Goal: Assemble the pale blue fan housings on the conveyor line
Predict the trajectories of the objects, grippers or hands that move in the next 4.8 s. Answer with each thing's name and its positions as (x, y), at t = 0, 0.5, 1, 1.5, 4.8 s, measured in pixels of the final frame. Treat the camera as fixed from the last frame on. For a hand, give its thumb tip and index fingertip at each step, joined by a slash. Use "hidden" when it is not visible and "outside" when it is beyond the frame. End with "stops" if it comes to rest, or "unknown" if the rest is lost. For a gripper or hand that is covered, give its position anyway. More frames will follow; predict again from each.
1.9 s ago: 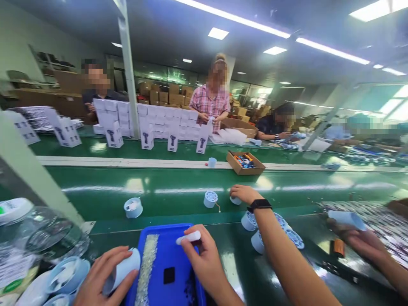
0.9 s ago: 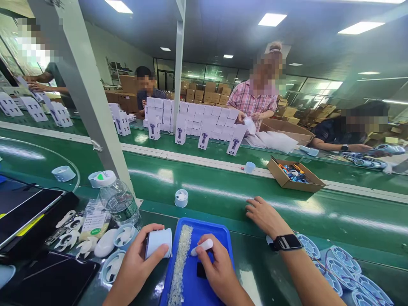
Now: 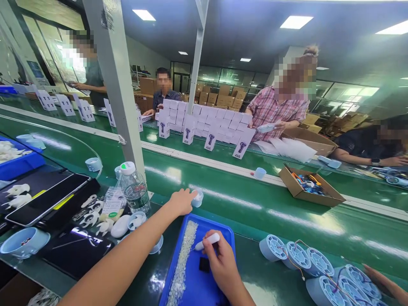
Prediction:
white glue applicator: (208, 241) (234, 246) (234, 267) (219, 257) outside
pale blue fan housing with grille: (156, 245) (156, 245) (156, 245) hidden (300, 275)
short pale blue housing cap: (197, 198) (180, 190) (173, 204) hidden hidden
left hand: (195, 206)/(195, 197) (181, 203)/(179, 197) (171, 210)/(170, 208) unknown
right hand: (205, 240)/(203, 244) (229, 244)/(226, 247) (230, 265)/(227, 270) (216, 258)/(214, 256) outside

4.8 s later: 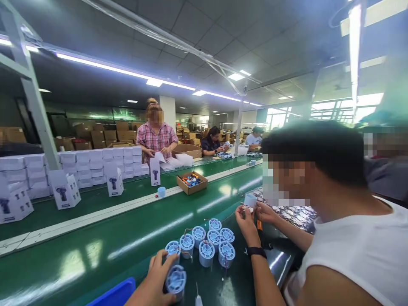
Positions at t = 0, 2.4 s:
white glue applicator: (198, 299) outside
pale blue fan housing with grille: (175, 281) (199, 276)
left hand: (166, 296)/(178, 261) outside
right hand: (250, 209)/(239, 213) outside

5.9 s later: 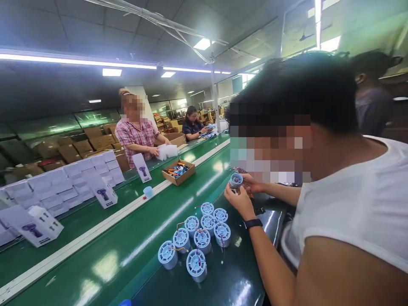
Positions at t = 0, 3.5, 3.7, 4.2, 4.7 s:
long pale blue fan barrel: (237, 181) (237, 181) (237, 181) (236, 272) outside

